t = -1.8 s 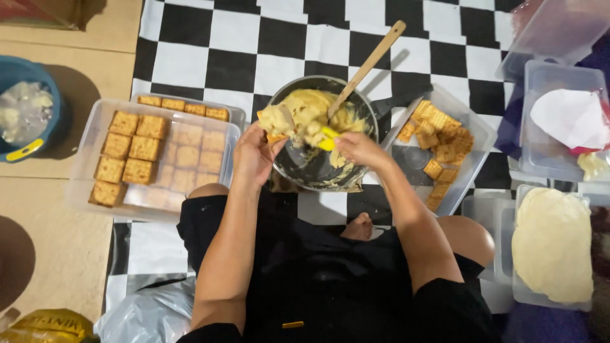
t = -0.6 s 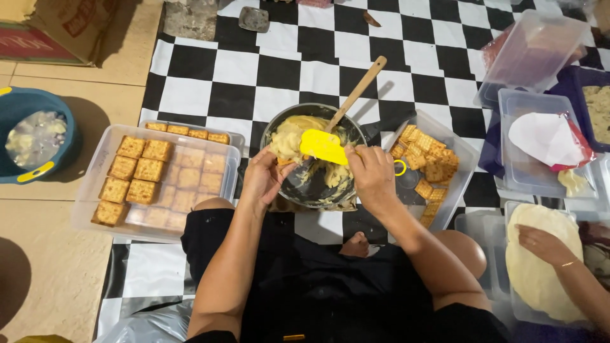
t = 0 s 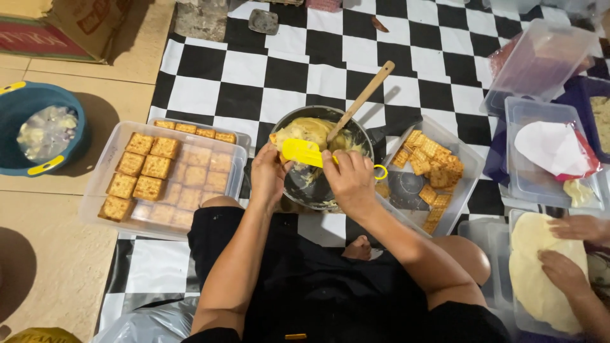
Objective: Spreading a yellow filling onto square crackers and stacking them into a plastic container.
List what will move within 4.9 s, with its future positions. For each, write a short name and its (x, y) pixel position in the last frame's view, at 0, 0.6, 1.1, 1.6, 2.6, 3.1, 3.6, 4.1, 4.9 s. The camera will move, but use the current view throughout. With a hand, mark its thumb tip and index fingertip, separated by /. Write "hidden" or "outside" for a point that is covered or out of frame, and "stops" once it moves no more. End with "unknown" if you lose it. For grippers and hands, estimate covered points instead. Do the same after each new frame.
yellow spatula: (310, 154) (310, 147) (312, 168) (332, 159) (341, 194) stops
square cracker with yellow filling: (282, 145) (281, 148) (277, 143) (276, 144) (298, 149) (307, 152) (311, 153) (304, 159) (317, 159)
plain square cracker: (428, 194) (428, 194) (428, 194) (428, 194) hidden hidden (401, 201) (397, 208) (345, 163)
left hand: (271, 148)/(280, 139) (266, 141)/(278, 142) (260, 142)/(270, 135) (262, 142)/(267, 133) (276, 138)/(293, 134) (287, 139)/(303, 139) (289, 140)/(304, 140) (283, 143)/(298, 144) (296, 136)/(306, 151)
right hand: (325, 155)/(324, 153) (327, 160)/(326, 152) (327, 180)/(324, 171) (337, 176)/(334, 170) (419, 176)/(422, 177) (424, 194)/(425, 192) (407, 204)/(408, 196) (404, 206)/(407, 204) (351, 171)/(359, 156)

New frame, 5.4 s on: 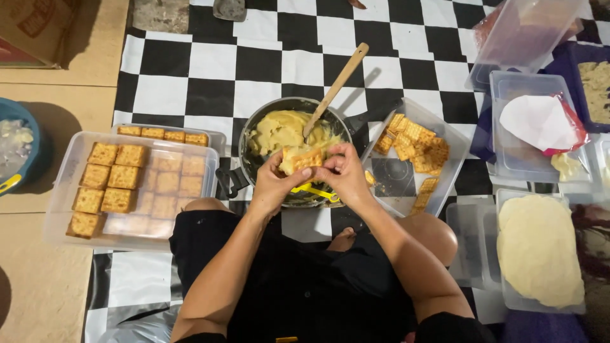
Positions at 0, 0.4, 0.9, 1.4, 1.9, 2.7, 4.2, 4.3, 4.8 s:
yellow spatula: (313, 191) (313, 191) (313, 191) (313, 191) (313, 191) (313, 191) (301, 186) (301, 184) (320, 162)
square cracker with yellow filling: (299, 163) (303, 168) (307, 172) (307, 171) (307, 174) (308, 171) (287, 165) (285, 163) (279, 158)
plain square cracker: (304, 160) (309, 169) (312, 173) (311, 173) (312, 175) (313, 173) (290, 166) (288, 163) (282, 162)
left hand: (311, 171)/(298, 154) (312, 172)/(299, 154) (315, 179)/(303, 162) (312, 173)/(302, 164) (314, 176)/(304, 168) (315, 175)/(305, 169) (300, 167)/(284, 160) (299, 166)/(283, 160) (289, 162)/(275, 152)
right hand: (313, 172)/(330, 152) (318, 180)/(321, 154) (318, 179)/(323, 162) (317, 178)/(322, 165) (314, 179)/(319, 166) (313, 179)/(320, 166) (317, 192)/(319, 194) (317, 192)/(318, 194) (329, 177)/(332, 164)

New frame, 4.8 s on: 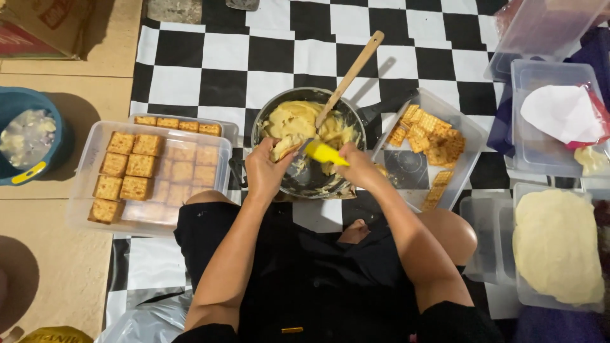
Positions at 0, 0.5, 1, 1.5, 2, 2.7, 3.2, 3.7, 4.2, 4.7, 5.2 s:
yellow spatula: (327, 153) (322, 144) (329, 137) (312, 149) (314, 149) (317, 149) (323, 144) (325, 143) (318, 149) stops
left hand: (296, 153)/(282, 143) (291, 157)/(284, 143) (292, 156)/(282, 138) (293, 157)/(288, 140) (296, 157)/(289, 143) (297, 159)/(292, 143) (299, 161)/(293, 145) (301, 157)/(293, 146) (300, 163)/(290, 148) (316, 163)/(297, 144) (306, 159)/(297, 147)
right hand: (337, 168)/(340, 156) (325, 162)/(333, 150) (339, 152)/(340, 146) (318, 153)/(332, 160) (319, 154)/(333, 160) (321, 153)/(336, 161) (327, 148)/(340, 156) (329, 146)/(340, 159) (321, 152)/(333, 161) stops

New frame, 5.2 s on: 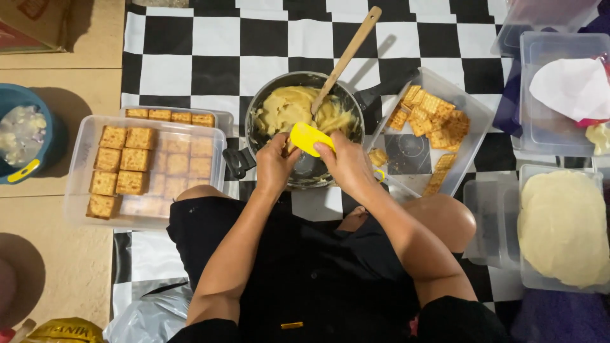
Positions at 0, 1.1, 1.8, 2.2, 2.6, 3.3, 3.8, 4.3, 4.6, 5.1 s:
yellow spatula: (312, 140) (355, 142) (342, 135) (357, 152) (336, 139) (321, 144) (328, 143) (358, 145) (352, 135) (322, 144)
square cracker with yellow filling: (290, 146) (290, 144) (295, 146) (287, 147) (298, 145) (296, 151) (302, 149) (300, 143) (300, 144) (296, 152)
plain square cracker: hidden (292, 146) (296, 149) (285, 146) (299, 148) (298, 154) (304, 152) (301, 146) (302, 147) (298, 155)
left hand: (303, 149)/(293, 137) (302, 146)/(292, 137) (305, 150)/(292, 139) (294, 141)/(280, 138) (307, 151)/(297, 139) stops
right hand: (318, 144)/(331, 151) (360, 145)/(370, 150) (344, 138)/(356, 144) (365, 152)/(374, 159) (340, 143)/(353, 150) (325, 149)/(339, 156) (334, 146)/(347, 154) (364, 147)/(368, 158) (356, 139)/(367, 147) (327, 146)/(340, 152)

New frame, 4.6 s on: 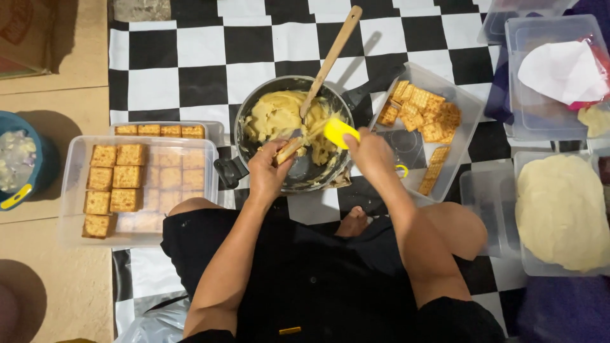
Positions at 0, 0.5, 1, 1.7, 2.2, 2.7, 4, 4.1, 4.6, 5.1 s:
yellow spatula: (342, 134) (310, 147) (349, 146) (314, 147) (315, 150) (350, 144) (328, 140) (338, 138) (362, 148) (310, 149)
plain square cracker: (291, 152) (287, 161) (276, 152) (289, 161) (291, 162) (280, 154) (294, 158) (294, 158) (286, 154) (288, 159)
left hand: (297, 157)/(286, 145) (297, 160)/(289, 146) (285, 153)/(271, 145) (301, 165)/(291, 152) (298, 163)/(292, 150) (289, 149)/(275, 142) (300, 159)/(291, 147) (299, 158)/(286, 147) (299, 161)/(281, 148) (294, 162)/(286, 152)
right hand: (346, 138)/(359, 145) (315, 150)/(330, 154) (354, 145)/(364, 153) (319, 149)/(333, 156) (319, 150)/(333, 159) (355, 144)/(361, 155) (331, 142)/(344, 147) (341, 138)/(352, 144) (363, 146)/(376, 154) (314, 151)/(327, 159)

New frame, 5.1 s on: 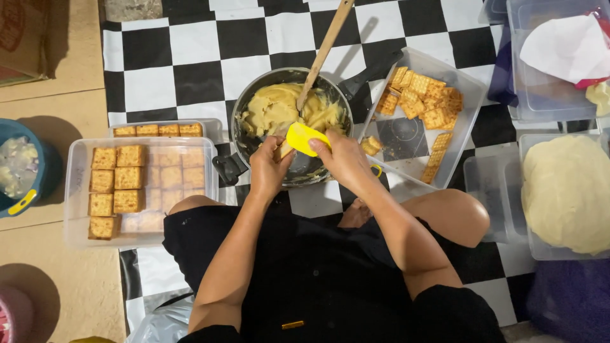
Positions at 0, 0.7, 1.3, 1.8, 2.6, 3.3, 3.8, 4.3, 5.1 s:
yellow spatula: (308, 140) (338, 125) (333, 126) (311, 141) (357, 136) (308, 144) (346, 129) (369, 129) (351, 120)
square cracker with yellow filling: (285, 148) (288, 146) (285, 146) (285, 152) (284, 150) (283, 152) (279, 146) (259, 134) (157, 214)
plain square cracker: (287, 151) (288, 148) (287, 149) (286, 155) (284, 152) (285, 154) (280, 151) (254, 136) (156, 213)
left hand: (293, 153)/(285, 144) (296, 148)/(283, 138) (294, 149)/(282, 138) (296, 152)/(287, 140) (301, 158)/(278, 137) (294, 154)/(286, 144) (286, 152)/(272, 141) (244, 131)/(255, 129) (149, 216)/(151, 214)
right hand: (312, 141)/(327, 150) (342, 127)/(353, 135) (337, 129)/(351, 135) (315, 142)/(332, 149) (362, 136)/(374, 142) (312, 146)/(329, 154) (349, 129)/(358, 138) (373, 129)/(385, 139) (356, 122)/(370, 135)

